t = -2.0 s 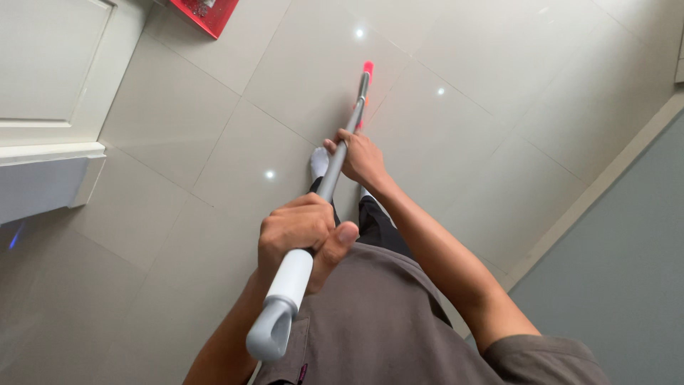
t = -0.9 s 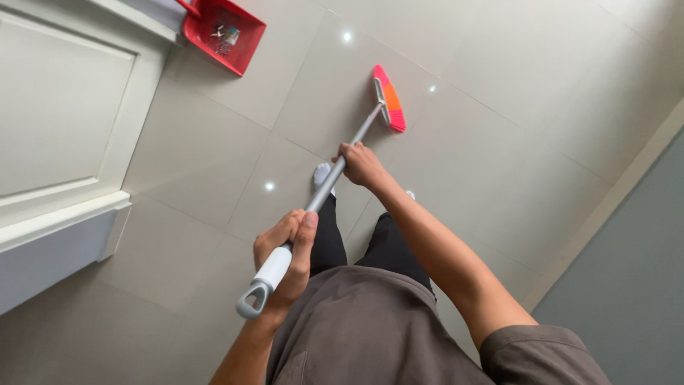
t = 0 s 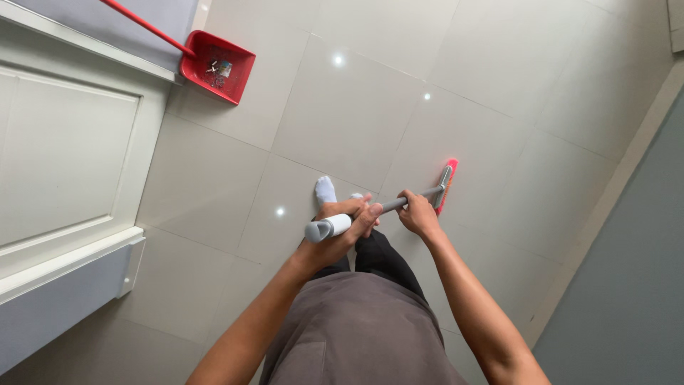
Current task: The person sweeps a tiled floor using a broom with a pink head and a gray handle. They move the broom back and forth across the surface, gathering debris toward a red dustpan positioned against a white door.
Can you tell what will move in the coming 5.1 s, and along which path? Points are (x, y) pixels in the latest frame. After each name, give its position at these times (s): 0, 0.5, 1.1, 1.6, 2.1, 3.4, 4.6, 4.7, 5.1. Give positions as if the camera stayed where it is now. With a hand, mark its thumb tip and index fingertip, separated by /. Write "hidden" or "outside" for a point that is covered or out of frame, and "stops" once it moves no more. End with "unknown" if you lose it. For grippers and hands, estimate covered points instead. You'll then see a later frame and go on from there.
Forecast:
broom with pink head and gray handle: (398, 202) (301, 193) (266, 138) (137, 63) (195, 94) (234, 147) (306, 263) (295, 256) (113, 113)
left hand: (379, 205)/(365, 233) (278, 224)/(259, 256) (186, 123)/(163, 142) (46, 46)/(24, 79) (58, 63)/(37, 93) (124, 108)/(110, 131) (269, 277)/(246, 271) (252, 266)/(231, 262) outside
right hand: (400, 206)/(402, 200) (319, 184)/(310, 179) (291, 147)/(305, 155) (181, 79)/(195, 93) (239, 117)/(251, 124) (270, 163)/(280, 166) (313, 254)/(333, 254) (302, 244)/(322, 248) (156, 110)/(172, 123)

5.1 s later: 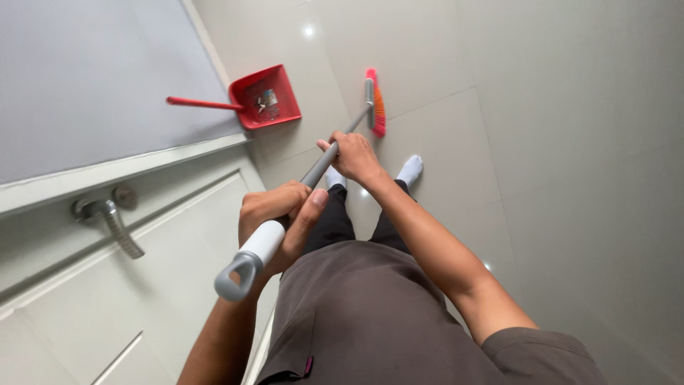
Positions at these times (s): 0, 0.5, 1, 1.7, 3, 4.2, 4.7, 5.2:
broom with pink head and gray handle: (331, 153) (285, 190) (360, 201) (403, 259) (263, 143) (436, 106) (495, 111) (453, 127)
left hand: (320, 191)/(297, 228) (253, 261)/(221, 289) (341, 214)/(313, 225) (416, 363)/(399, 345) (276, 171)/(249, 213) (612, 107)/(563, 151) (657, 143)/(590, 189) (452, 134)/(439, 157)
right hand: (320, 144)/(333, 147) (295, 174)/(306, 175) (358, 194)/(370, 195) (380, 223)/(388, 227) (259, 138)/(278, 143) (388, 117)/(395, 116) (447, 125)/(454, 122) (435, 131)/(445, 131)

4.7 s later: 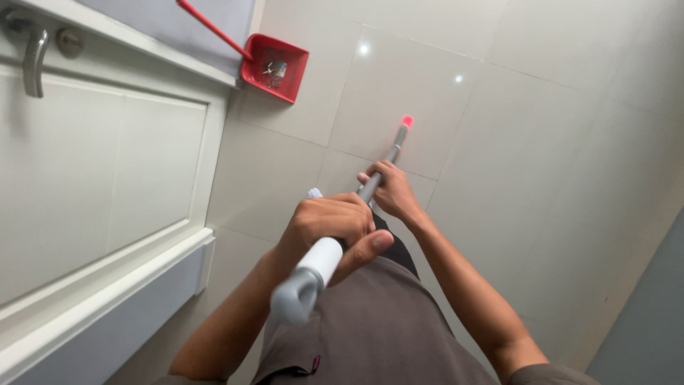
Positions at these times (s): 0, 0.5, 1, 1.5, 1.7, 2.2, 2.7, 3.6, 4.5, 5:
broom with pink head and gray handle: (374, 182) (362, 181) (228, 106) (335, 215) (323, 214) (287, 246) (347, 360) (361, 354) (429, 334) (519, 356)
left hand: (388, 245)/(347, 254) (331, 174)/(316, 185) (212, 152)/(167, 158) (311, 206)/(290, 205) (308, 224)/(278, 217) (276, 353)/(233, 337) outside outside outside outside
right hand: (360, 177)/(369, 179) (361, 180)/(369, 186) (237, 97)/(253, 114) (344, 207)/(345, 220) (331, 201)/(334, 215) (291, 200)/(298, 217) (352, 332)/(350, 337) (357, 300)/(356, 314) (399, 273)/(400, 283) (495, 321)/(497, 328)

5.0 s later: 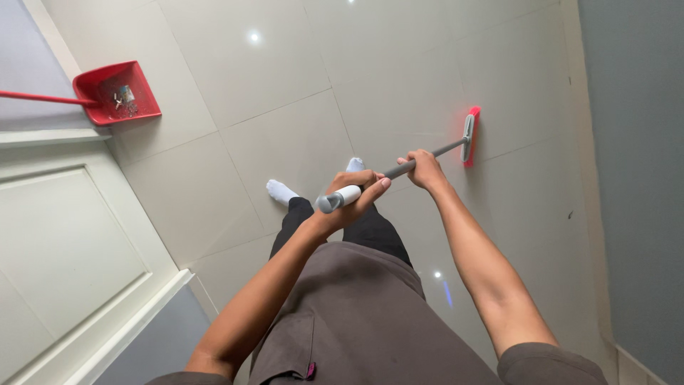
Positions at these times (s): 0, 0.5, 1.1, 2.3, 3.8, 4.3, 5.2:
broom with pink head and gray handle: (404, 169) (317, 123) (376, 66) outside outside outside outside
left hand: (389, 181)/(371, 197) (395, 158)/(357, 189) (351, 43)/(339, 64) outside outside outside outside
right hand: (398, 160)/(407, 166) (292, 114)/(305, 123) (373, 76)/(385, 86) (538, 16)/(546, 24) outside outside outside

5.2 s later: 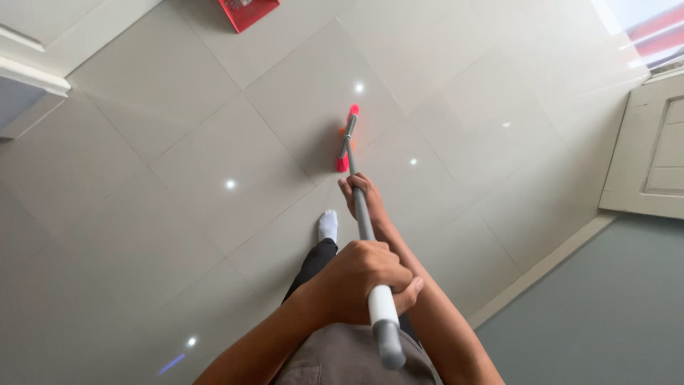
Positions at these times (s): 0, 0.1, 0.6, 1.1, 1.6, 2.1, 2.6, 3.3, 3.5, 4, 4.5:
broom with pink head and gray handle: (360, 203) (343, 188) (373, 175) (324, 80) (329, 58) (239, 8) outside (153, 80) (146, 90) outside outside
left hand: (420, 287)/(385, 296) (404, 283)/(362, 292) (380, 146)/(351, 171) (385, 74)/(358, 107) outside/(284, 19) outside outside (71, 2)/(54, 12) (71, 12)/(53, 20) outside outside
right hand: (339, 179)/(346, 187) (325, 170)/(332, 179) (372, 183)/(373, 183) (310, 102)/(316, 88) (320, 95)/(334, 98) (259, 55)/(268, 60) outside (190, 104)/(196, 119) (184, 121)/(188, 128) outside outside

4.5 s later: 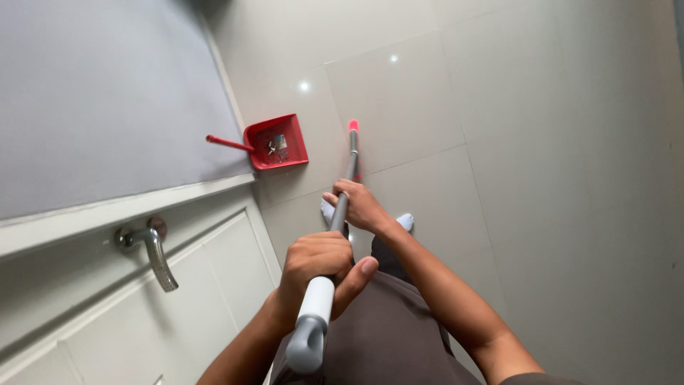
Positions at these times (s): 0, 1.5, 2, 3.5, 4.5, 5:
broom with pink head and gray handle: (342, 205) (509, 334) (508, 334) (455, 299) (423, 383) outside
left hand: (369, 259)/(332, 282) (549, 371)/(524, 366) outside outside/(468, 375) outside outside
right hand: (325, 196)/(339, 201) (477, 304)/(480, 313) (461, 297)/(462, 303) (423, 257)/(426, 271) (402, 324)/(393, 322) outside

